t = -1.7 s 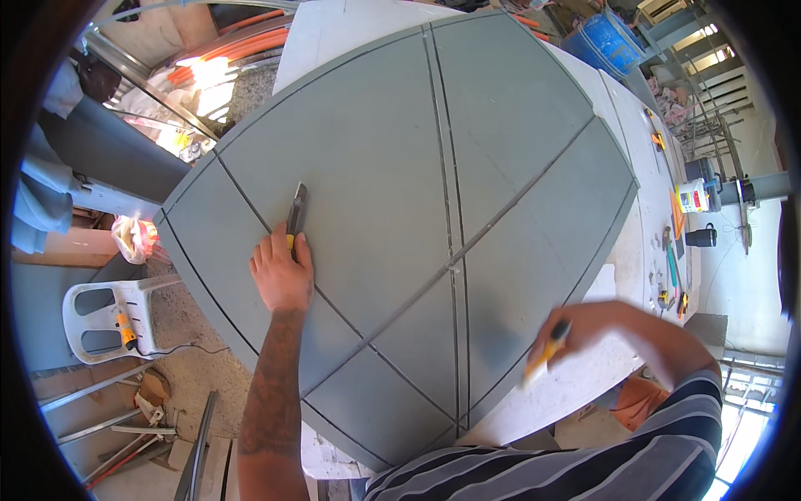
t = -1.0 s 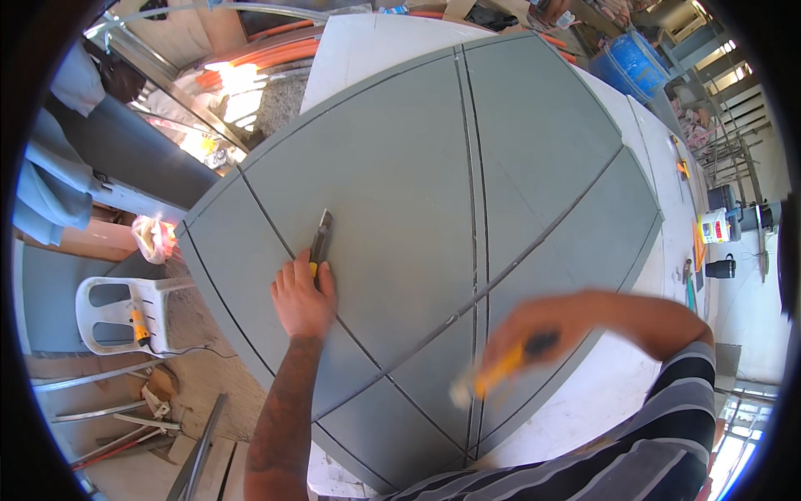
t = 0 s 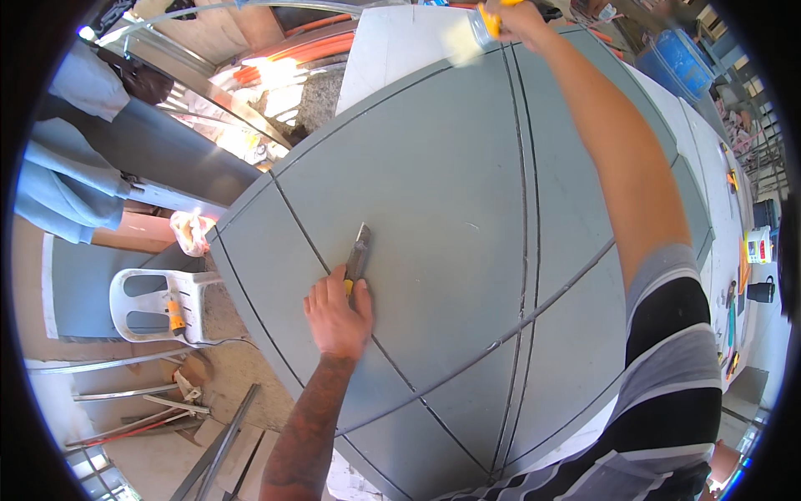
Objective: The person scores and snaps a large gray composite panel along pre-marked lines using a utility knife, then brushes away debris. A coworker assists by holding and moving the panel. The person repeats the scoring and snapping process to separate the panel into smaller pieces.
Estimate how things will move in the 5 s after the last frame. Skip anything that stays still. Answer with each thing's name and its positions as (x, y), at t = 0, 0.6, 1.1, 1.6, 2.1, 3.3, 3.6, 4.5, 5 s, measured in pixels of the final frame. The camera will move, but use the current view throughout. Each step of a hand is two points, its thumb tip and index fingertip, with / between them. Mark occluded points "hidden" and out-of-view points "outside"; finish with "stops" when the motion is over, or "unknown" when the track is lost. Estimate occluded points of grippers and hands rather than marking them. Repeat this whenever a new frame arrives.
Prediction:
yellow-handled paintbrush: (486, 23) (517, 27) (534, 49) (559, 135) (580, 255) (563, 309) (551, 372) (496, 410) (498, 426)
black and yellow utility knife: (357, 257) (354, 258) (358, 254) (360, 248) (365, 243) (363, 240) (361, 239) (357, 243) (363, 239)
left hand: (359, 283)/(343, 266) (358, 286)/(340, 268) (362, 282)/(345, 265) (363, 275)/(347, 258) (364, 269)/(347, 252) (365, 261)/(347, 244) (361, 257)/(343, 239) (358, 268)/(341, 251) (366, 264)/(349, 244)
right hand: (492, 10)/(502, 13) (516, 13)/(517, 17) (531, 30)/(534, 33) (554, 131)/(558, 131) (569, 258)/(573, 238) (548, 337)/(560, 316) (554, 375)/(555, 361) (503, 418)/(499, 394) (480, 438)/(478, 439)

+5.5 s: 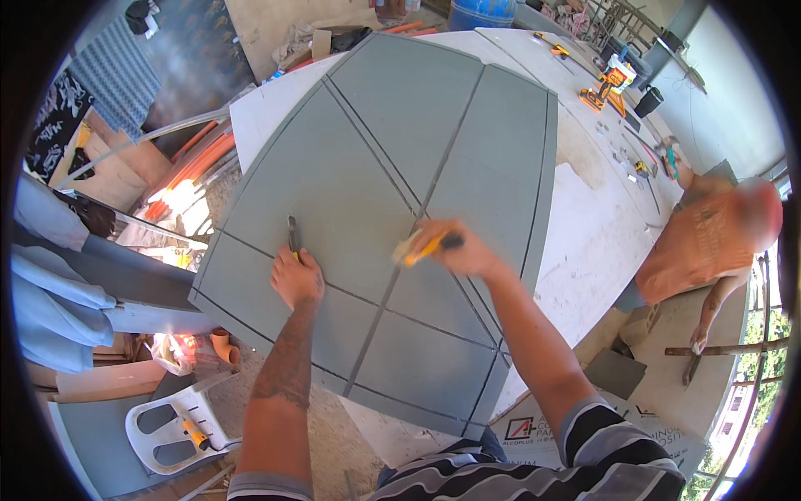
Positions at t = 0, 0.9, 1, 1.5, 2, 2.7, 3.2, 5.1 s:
yellow-handled paintbrush: (425, 247) (448, 179) (403, 261) (378, 333) (495, 349) (523, 336) (533, 366) (420, 368)
right hand: (434, 266)/(417, 259) (454, 181)/(446, 177) (411, 274)/(398, 273) (390, 356)/(375, 352) (500, 355)/(497, 338) (534, 345)/(540, 332) (525, 376)/(527, 360) (396, 399)/(399, 377)

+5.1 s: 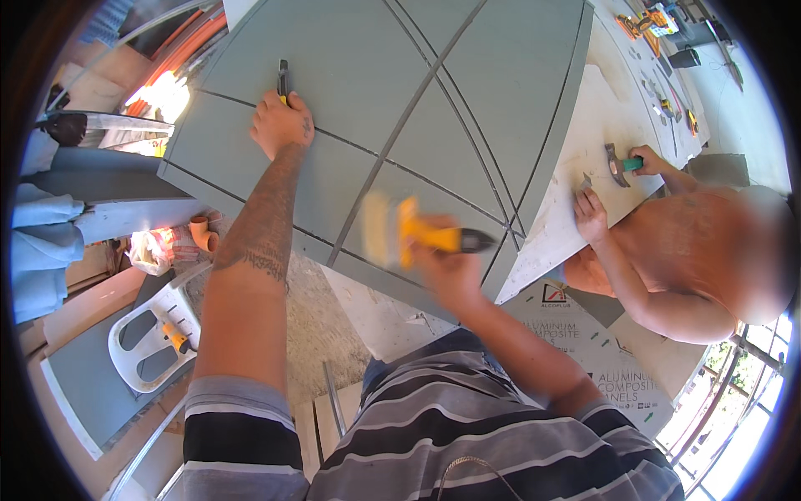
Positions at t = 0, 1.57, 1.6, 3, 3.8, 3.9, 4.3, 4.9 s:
yellow-handled paintbrush: (423, 234) (613, 130) (616, 124) stops
black and yellow utility knife: (283, 83) (399, 184) (409, 185) (595, 147) (516, 122) (498, 116) (452, 67) (437, 53)
left hand: (294, 95)/(275, 97) (405, 192)/(395, 181) (412, 199)/(404, 184) (352, 143)/(348, 137) (341, 153)/(313, 144) (341, 155)/(313, 146) unknown
right hand: (392, 269)/(397, 241) (629, 135)/(640, 127) (635, 131)/(649, 124) (612, 177)/(590, 184) (530, 136)/(513, 117) (511, 133)/(497, 105) (465, 82)/(458, 60) (452, 62)/(444, 49)

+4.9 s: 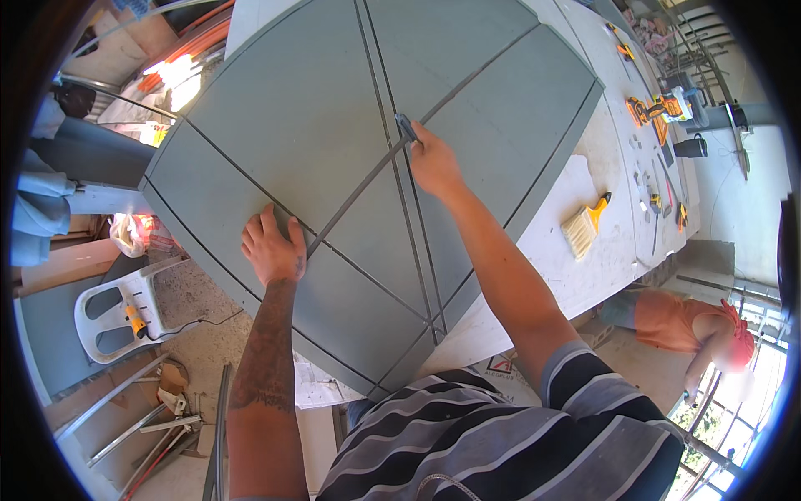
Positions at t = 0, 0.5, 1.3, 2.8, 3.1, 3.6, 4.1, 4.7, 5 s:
black and yellow utility knife: (407, 130) (405, 134) (415, 151) (417, 160) (416, 163) (419, 184) (431, 232) (443, 303) (445, 319)
right hand: (417, 144)/(417, 125) (414, 147)/(411, 126) (422, 164)/(419, 141) (424, 180)/(421, 152) (424, 182)/(422, 154) (428, 207)/(425, 176) (440, 259)/(438, 227) (449, 335)/(450, 301) (452, 357)/(454, 321)

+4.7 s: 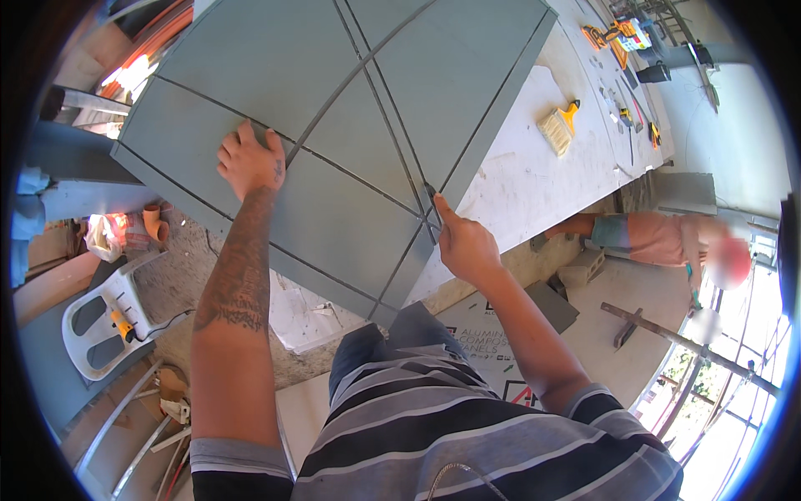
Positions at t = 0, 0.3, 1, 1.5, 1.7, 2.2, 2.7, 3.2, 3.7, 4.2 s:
black and yellow utility knife: (433, 200) (439, 219) (445, 235) (445, 243) (446, 247) (491, 234) outside outside outside outside
left hand: (268, 133)/(245, 124) (268, 131)/(243, 121) (266, 135)/(243, 124) (266, 136)/(242, 125) (266, 137)/(243, 127) (267, 141)/(242, 130) (272, 144)/(247, 133) (276, 158)/(250, 144) (277, 166)/(250, 152) (281, 164)/(253, 148)
right hand: (446, 234)/(440, 198) (453, 261)/(448, 220) (460, 278)/(454, 238) (459, 286)/(452, 247) (459, 290)/(453, 250) (493, 263)/(502, 226) outside outside outside outside

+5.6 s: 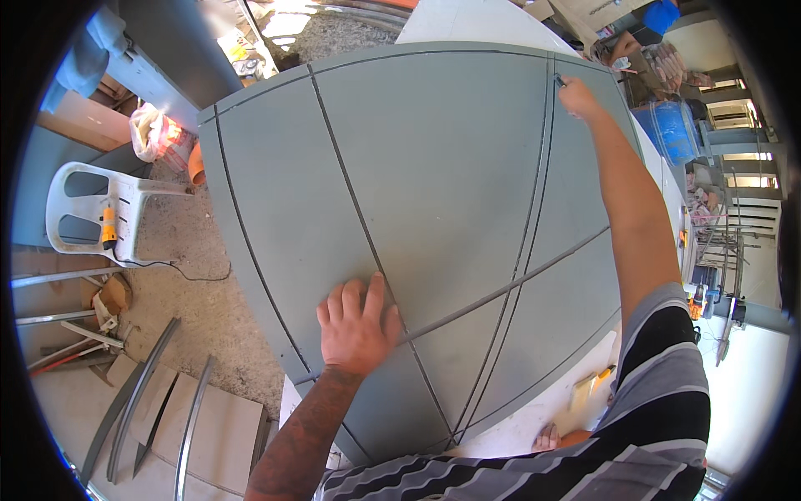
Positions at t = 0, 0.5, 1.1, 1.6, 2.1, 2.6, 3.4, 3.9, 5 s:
black and yellow utility knife: (561, 81) (557, 97) (560, 133) (554, 167) (538, 225) (527, 289) (516, 322) (537, 297) (524, 293)
left hand: (391, 312)/(377, 276) (392, 309)/(379, 274) (393, 304)/(380, 270) (392, 301)/(379, 267) (389, 295)/(376, 263) (389, 290)/(376, 258) stops
right hand: (563, 93)/(562, 75) (565, 108)/(565, 93) (561, 142)/(562, 123) (555, 178)/(557, 158) (542, 246)/(545, 220) (527, 305)/(533, 276) (514, 344)/(525, 313) (535, 320)/(543, 296) (526, 315)/(529, 287)

